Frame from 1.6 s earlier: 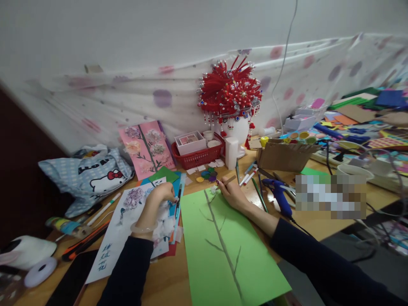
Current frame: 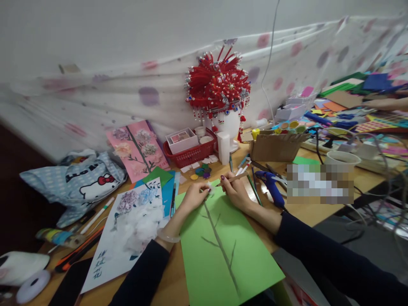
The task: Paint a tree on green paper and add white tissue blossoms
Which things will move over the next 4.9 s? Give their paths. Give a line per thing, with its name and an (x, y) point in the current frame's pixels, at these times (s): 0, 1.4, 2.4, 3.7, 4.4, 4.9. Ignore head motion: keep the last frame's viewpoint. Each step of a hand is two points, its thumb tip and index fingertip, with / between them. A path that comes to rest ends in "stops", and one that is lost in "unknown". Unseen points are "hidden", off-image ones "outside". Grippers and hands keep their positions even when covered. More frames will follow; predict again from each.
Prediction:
brown craft tweezers: (231, 178) (220, 183) (222, 180) (236, 174) (233, 174) (239, 170)
white tissue piece: hidden hidden hidden (180, 213) (200, 203) (211, 179)
left hand: (209, 190)/(211, 191) (206, 202)/(199, 196) unknown
right hand: (222, 176)/(224, 185) (213, 185)/(213, 187) (214, 180)/(217, 186) (223, 173)/(223, 180) (222, 172)/(222, 179) (229, 166)/(227, 173)

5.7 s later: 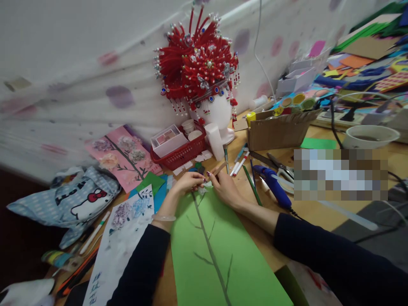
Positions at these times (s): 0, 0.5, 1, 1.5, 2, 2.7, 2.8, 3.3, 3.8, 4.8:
green paper with painted tree: (212, 253) (212, 253) (212, 253) (212, 253) (212, 253) (212, 253) (212, 253) (210, 266) (169, 227) (184, 222)
brown craft tweezers: (215, 173) (212, 174) (212, 175) (209, 178) (209, 178) (218, 169) (219, 167) (224, 164) (231, 161) hidden
left hand: (207, 181)/(206, 181) (207, 181)/(205, 184) (203, 206)/(196, 188) (205, 218)/(194, 196) (205, 218)/(194, 196) (214, 236)/(198, 202) (242, 304)/(221, 228) outside (126, 257)/(137, 268) (135, 205)/(144, 201)
right hand: (210, 173)/(208, 178) (207, 178)/(206, 181) (206, 179)/(206, 182) (204, 181)/(206, 185) (204, 182)/(206, 186) (210, 170)/(213, 177) (211, 168)/(214, 176) (214, 166)/(216, 173) (218, 162)/(219, 169) unknown

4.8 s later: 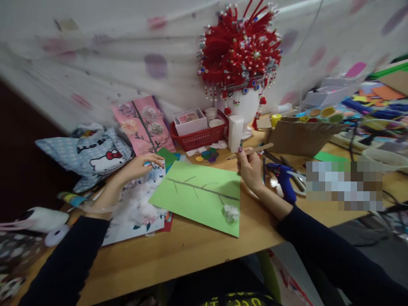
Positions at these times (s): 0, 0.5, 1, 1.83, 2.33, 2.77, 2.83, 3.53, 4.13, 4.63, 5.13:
brown craft tweezers: hidden hidden hidden (284, 237) (267, 241) (267, 234) (266, 233) (264, 219) (272, 210) stops
white tissue piece: hidden hidden (147, 181) (235, 226) (238, 223) hidden hidden hidden hidden hidden hidden
left hand: (156, 168)/(163, 168) (139, 185)/(139, 181) (145, 182)/(148, 180) (235, 233)/(238, 232) (239, 229)/(241, 229) (229, 234)/(221, 191) (227, 235)/(220, 193) (228, 236)/(220, 196) (164, 195)/(168, 194) (124, 186)/(126, 185) (124, 183)/(124, 184)

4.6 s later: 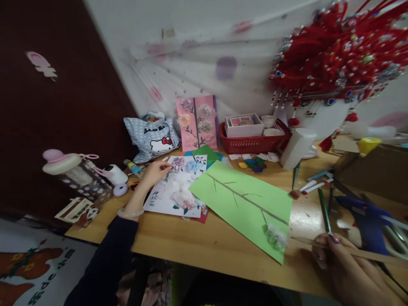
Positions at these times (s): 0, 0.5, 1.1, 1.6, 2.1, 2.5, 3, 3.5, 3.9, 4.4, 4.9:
brown craft tweezers: (351, 250) (349, 252) (330, 268) (334, 265) (334, 287) (325, 279) (318, 270) (325, 260) (358, 266) (350, 258) (346, 253)
white tissue piece: (172, 167) (175, 167) (254, 240) (280, 244) (285, 244) hidden hidden hidden hidden hidden hidden
left hand: (172, 169)/(172, 168) (176, 167)/(174, 167) (257, 232)/(256, 237) (278, 242)/(279, 246) (281, 239)/(283, 243) (270, 244)/(275, 218) (255, 247)/(260, 212) (255, 247)/(259, 212) (240, 213)/(246, 200) (166, 177)/(167, 176) (179, 174)/(176, 174)
right hand: (328, 236)/(322, 252) (324, 236)/(314, 238) (305, 252)/(301, 257) (311, 248)/(305, 255) (305, 264)/(297, 267) (299, 258)/(291, 260) (295, 252)/(289, 255) (303, 245)/(297, 250) (337, 249)/(324, 255) (326, 239)/(316, 249) (318, 236)/(310, 245)

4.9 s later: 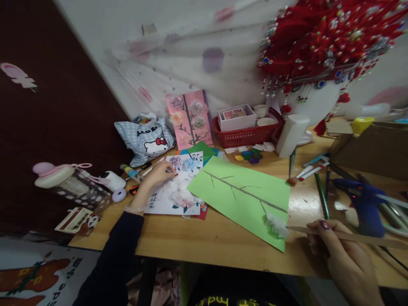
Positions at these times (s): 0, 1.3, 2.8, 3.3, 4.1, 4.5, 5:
brown craft tweezers: (344, 235) (321, 275) (314, 249) (336, 243) (338, 245) (338, 245) (354, 283)
white tissue piece: (176, 173) (274, 226) hidden hidden hidden hidden hidden
white tissue piece: hidden hidden hidden hidden (188, 164) (190, 169) (269, 244)
left hand: (176, 174)/(173, 174) (267, 231)/(276, 224) (266, 240)/(268, 207) (245, 221)/(248, 214) (187, 168)/(186, 168) (188, 167)/(189, 168) (263, 235)/(269, 244)
right hand: (316, 221)/(310, 231) (294, 253)/(286, 254) (292, 235)/(286, 238) (311, 230)/(303, 239) (312, 228)/(308, 241) (316, 230)/(307, 238) (321, 261)/(305, 263)

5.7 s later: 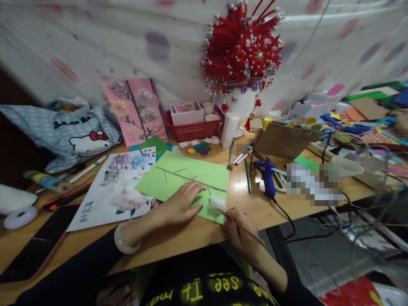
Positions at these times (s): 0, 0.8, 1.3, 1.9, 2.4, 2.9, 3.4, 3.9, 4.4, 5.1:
brown craft tweezers: (243, 228) (235, 217) (253, 210) (253, 208) (252, 209) (248, 207) stops
white tissue piece: hidden hidden hidden hidden hidden hidden hidden hidden (140, 161) (204, 217)
left hand: (202, 206)/(209, 192) (201, 208)/(206, 193) (196, 203)/(201, 190) (110, 169)/(112, 170) (115, 162)/(114, 164) (114, 152)/(113, 153) (119, 161)/(119, 163) (117, 169)/(122, 170) (140, 159)/(141, 161) (204, 208)/(206, 214)
right hand: (229, 217)/(224, 222) (223, 210)/(219, 213) (243, 202)/(236, 210) (239, 204)/(235, 213) stops

